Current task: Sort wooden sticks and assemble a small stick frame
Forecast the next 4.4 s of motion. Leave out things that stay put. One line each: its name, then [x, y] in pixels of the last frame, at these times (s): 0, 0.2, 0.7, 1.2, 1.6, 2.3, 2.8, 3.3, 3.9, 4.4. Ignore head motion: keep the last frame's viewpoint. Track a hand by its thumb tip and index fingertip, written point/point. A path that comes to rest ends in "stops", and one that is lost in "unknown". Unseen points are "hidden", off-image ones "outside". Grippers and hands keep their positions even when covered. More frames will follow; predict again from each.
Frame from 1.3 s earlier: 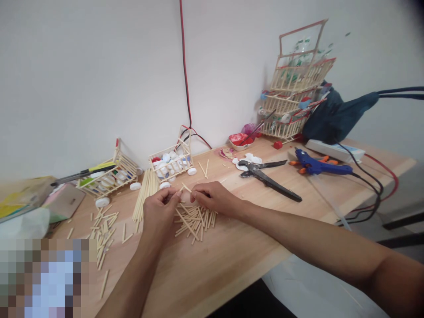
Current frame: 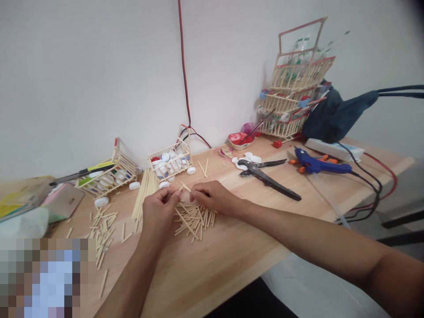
left hand: [181, 192]/[182, 194] [181, 192]/[181, 194] [182, 192]/[182, 194] [182, 193]/[182, 194] [182, 192]/[182, 195] [184, 191]/[183, 193] [183, 192]/[182, 191] [181, 191]/[179, 189] [171, 187]/[177, 187] [184, 196]/[179, 182]
right hand: [194, 194]/[192, 204] [194, 194]/[193, 204] [195, 194]/[193, 203] [194, 194]/[193, 204] [194, 194]/[192, 204] [192, 188]/[193, 202] [193, 185]/[193, 201] [194, 184]/[194, 200] [195, 190]/[195, 199] [192, 189]/[195, 195]

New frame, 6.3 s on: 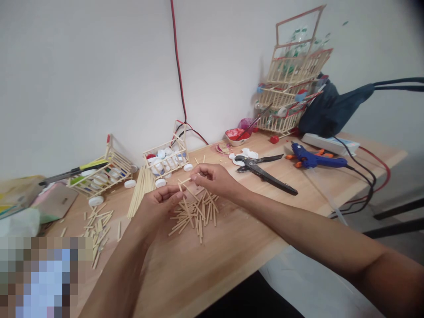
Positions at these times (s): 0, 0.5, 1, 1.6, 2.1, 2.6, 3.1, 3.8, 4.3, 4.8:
left hand: [187, 193]/[186, 189] [187, 192]/[185, 199] [190, 191]/[186, 200] [191, 193]/[188, 199] [186, 189]/[182, 195] stops
right hand: [192, 178]/[193, 182] [190, 182]/[189, 185] [190, 183]/[194, 191] [191, 184]/[192, 192] [195, 166]/[192, 179] [193, 182]/[189, 190] [194, 183]/[190, 191] [193, 181]/[190, 190] [193, 180]/[190, 191] [193, 171]/[195, 187]

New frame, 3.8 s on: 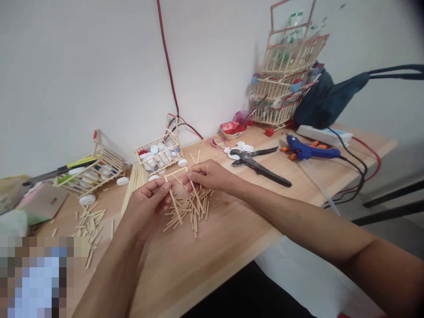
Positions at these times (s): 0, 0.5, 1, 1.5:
right hand: [187, 176]/[183, 186] [186, 176]/[184, 186] [187, 167]/[189, 182] [193, 168]/[193, 176]

